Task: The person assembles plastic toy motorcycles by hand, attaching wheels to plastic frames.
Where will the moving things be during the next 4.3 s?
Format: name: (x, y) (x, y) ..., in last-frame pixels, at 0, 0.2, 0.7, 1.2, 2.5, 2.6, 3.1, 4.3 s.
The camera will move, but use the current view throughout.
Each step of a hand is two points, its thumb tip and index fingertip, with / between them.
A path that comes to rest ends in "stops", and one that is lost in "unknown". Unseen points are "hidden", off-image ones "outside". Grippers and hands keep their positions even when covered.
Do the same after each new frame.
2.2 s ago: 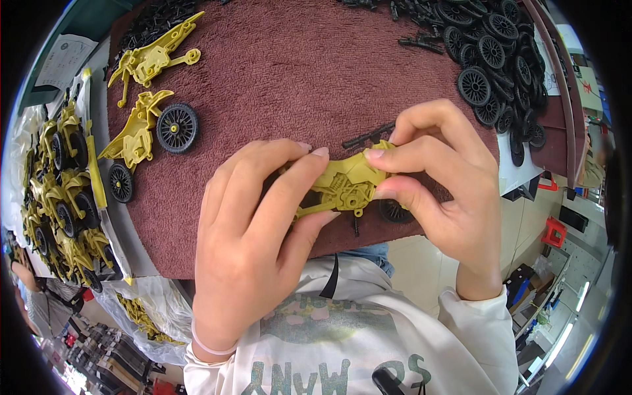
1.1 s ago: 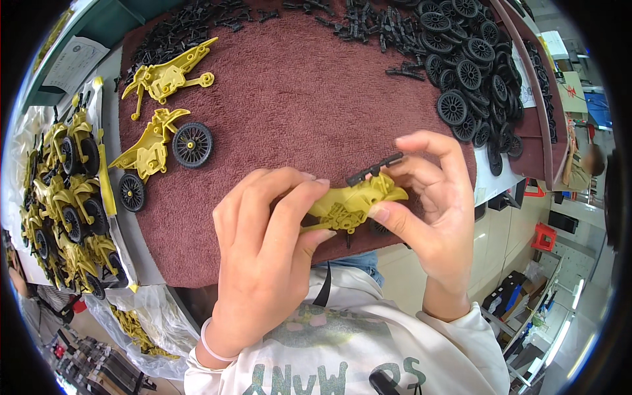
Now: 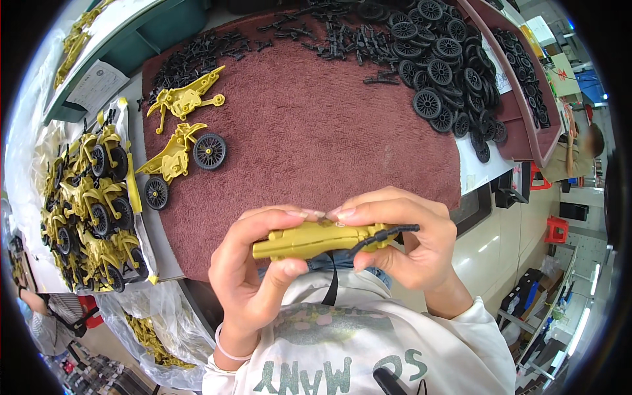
assembled yellow toy motorcycle: (321, 238) (319, 244) (314, 237) (359, 223) (352, 253) (351, 254) (349, 245) (356, 275)
left hand: (310, 254)/(289, 217) (327, 271)/(295, 227) (324, 267)/(284, 220) (352, 306)/(290, 205) (312, 268)/(282, 260) (310, 263)/(284, 259) (306, 250)/(292, 254) (325, 274)/(314, 260)
right hand: (346, 262)/(346, 213) (344, 266)/(343, 221) (346, 258)/(345, 213) (348, 268)/(335, 220) (337, 249)/(340, 222) (338, 249)/(341, 222) (336, 243)/(336, 217) (329, 267)/(332, 249)

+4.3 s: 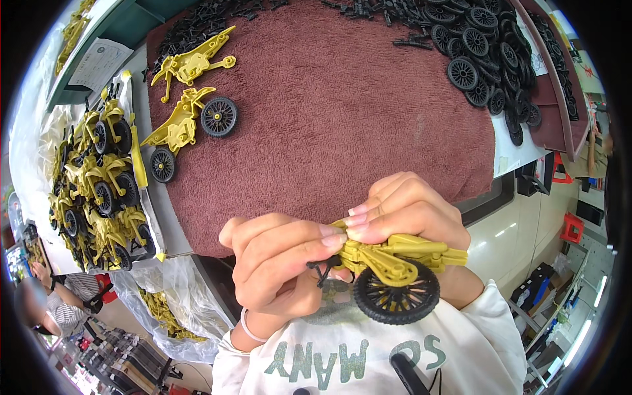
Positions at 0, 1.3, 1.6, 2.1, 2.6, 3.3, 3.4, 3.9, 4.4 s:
assembled yellow toy motorcycle: (380, 260) (370, 242) (371, 230) (372, 234) (379, 255) (324, 203) (321, 201) (319, 224) (330, 222)
left hand: (345, 255)/(334, 241) (329, 244)/(312, 232) (355, 254)/(315, 216) (312, 245)/(319, 226) (316, 257)/(330, 240) (310, 231)/(281, 200) (303, 229)/(265, 192) (325, 244)/(301, 210) (312, 238)/(295, 209)
right hand: (351, 249)/(356, 231) (349, 234)/(346, 208) (343, 232)/(342, 201) (348, 237)/(338, 211) (351, 247)/(348, 230) (345, 245)/(333, 165) (342, 247)/(334, 182) (341, 246)/(341, 187) (335, 248)/(335, 192)

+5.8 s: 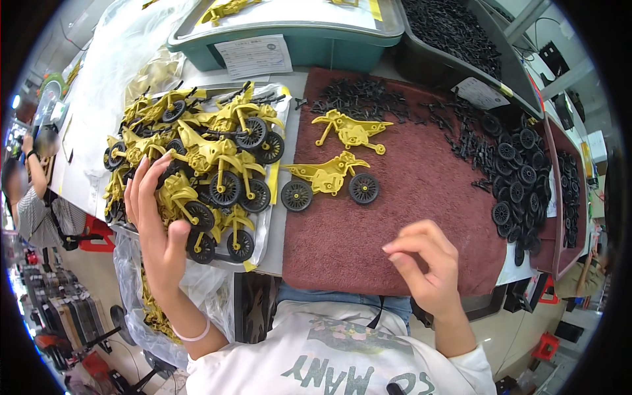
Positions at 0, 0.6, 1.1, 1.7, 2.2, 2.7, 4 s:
yellow frame half with two wheels: (327, 176) (327, 176) (343, 167) (434, 231) (426, 228) stops
black plastic handlebar: hidden hidden hidden hidden hidden (486, 244) (412, 295)
left hand: (186, 211)/(159, 165) (197, 197)/(178, 158) (340, 210)/(342, 171) (431, 212)/(447, 190) (390, 116)/(377, 103) (399, 113)/(399, 111) (385, 301)/(387, 296)
right hand: (394, 255)/(396, 246) (401, 126)/(378, 112) (465, 143)/(457, 132) (475, 152)/(480, 149) (512, 214)/(514, 197) (479, 248)/(482, 232) (395, 304)/(402, 298)

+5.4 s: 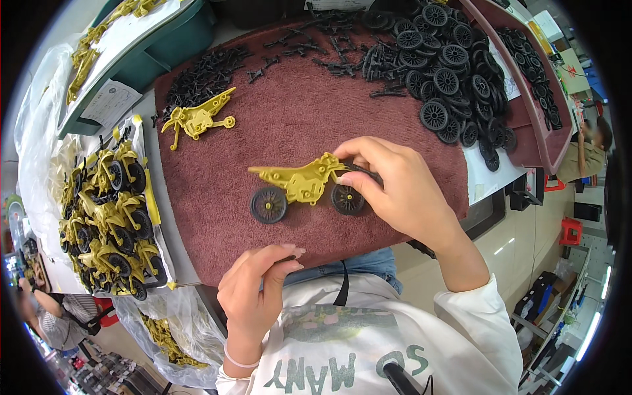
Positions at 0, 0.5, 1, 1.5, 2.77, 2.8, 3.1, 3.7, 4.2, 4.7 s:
yellow frame half with two wheels: (304, 183) (297, 219) stops
black plastic handlebar: (360, 171) (360, 205) (361, 211) hidden (362, 234) (363, 234) (373, 207) (302, 191) (297, 181) (292, 183)
small black plastic kickstand: (288, 259) (302, 274) (289, 293) (324, 304) hidden hidden (302, 246) (306, 242) (310, 236) (300, 240)
left hand: (301, 258)/(286, 249) (306, 276)/(297, 271) (298, 296)/(288, 303) (324, 308)/(325, 296) (303, 249)/(289, 273) (304, 249)/(290, 274) (305, 250)/(294, 277) (310, 249)/(298, 273) (315, 243)/(303, 268) (313, 247)/(293, 269)
right hand: (347, 177)/(343, 157) (344, 211)/(344, 197) (347, 220)/(346, 202) (339, 308)/(335, 292) (349, 246)/(347, 234) (351, 245)/(348, 234) (362, 216)/(356, 201) (307, 190)/(310, 181) (299, 163)/(294, 159) (304, 188)/(308, 170)

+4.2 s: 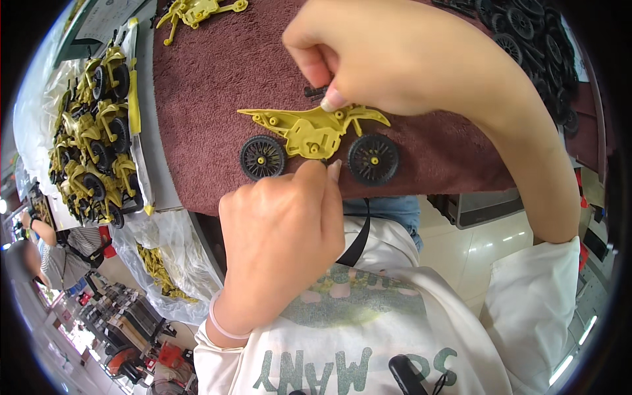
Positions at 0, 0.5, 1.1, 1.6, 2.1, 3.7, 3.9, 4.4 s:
yellow frame half with two wheels: (313, 134) (313, 134) (313, 134) (313, 134) (313, 134) (313, 134) (305, 144) (305, 153)
black plastic handlebar: (316, 92) (309, 87) (313, 95) (310, 98) (311, 103) (321, 99) (323, 108) (343, 117)
small black plastic kickstand: (325, 162) (311, 166) (307, 175) (325, 204) hidden hidden (309, 204) (313, 190)
left hand: (330, 173)/(309, 206) (327, 178)/(296, 206) (311, 188)/(291, 177) (319, 213)/(310, 205) (317, 231)/(310, 213) (318, 227)/(310, 219) (307, 211)/(293, 218) (309, 195)/(297, 203)
right hand: (322, 70)/(315, 64) (324, 95)/(333, 73) (329, 106)/(335, 87) (331, 104)/(330, 89) (335, 96)/(346, 94) (347, 187)/(353, 139) (327, 161)/(312, 101) (332, 174)/(327, 121)

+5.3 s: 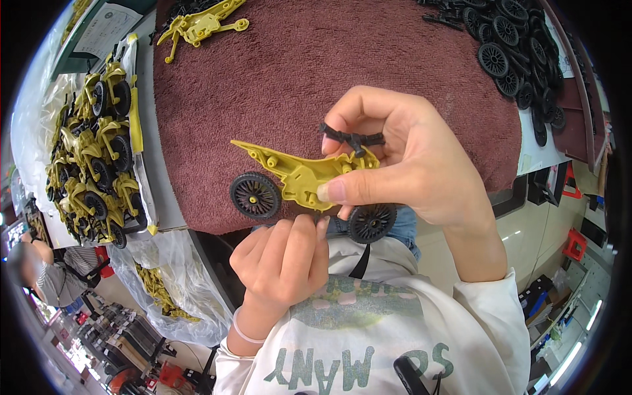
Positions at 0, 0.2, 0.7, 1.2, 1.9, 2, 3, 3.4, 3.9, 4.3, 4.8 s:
yellow frame half with two wheels: (308, 181) (305, 179) (302, 167) (314, 162) (321, 162) (322, 160) (324, 165) (320, 165) (318, 164) (327, 163) (332, 161)
yellow frame half without wheels: (196, 27) (196, 27) (196, 27) (196, 27) (196, 27) (196, 27) (196, 27) (196, 27) (196, 27) (201, 34) (240, 61)
black plastic handlebar: (353, 139) (345, 129) (348, 116) (356, 90) (412, 95) (405, 102) (336, 127) (325, 123) (339, 120) (347, 119) (352, 118)
small black plastic kickstand: (317, 216) (312, 213) (307, 204) (318, 196) (318, 201) (325, 200) (332, 205) (331, 205) (329, 201) (335, 202) (341, 201)
left hand: (312, 217)/(305, 218) (304, 213)/(298, 216) (300, 209)/(294, 215) (316, 206)/(305, 215) (292, 183)/(301, 135) (294, 186)/(298, 138) (314, 197)/(291, 147) (308, 196)/(285, 147) (308, 195)/(292, 150) (318, 191)/(304, 145) (324, 189)/(308, 145)
right hand: (327, 192)/(327, 143) (322, 191)/(317, 141) (323, 194)/(313, 136) (349, 112)/(334, 110) (417, 108)/(393, 97) (414, 113)/(390, 98) (355, 137)/(351, 121) (387, 135)/(383, 114) (191, 27)/(210, 13) (210, 59)/(204, 19) (240, 65)/(227, 30)

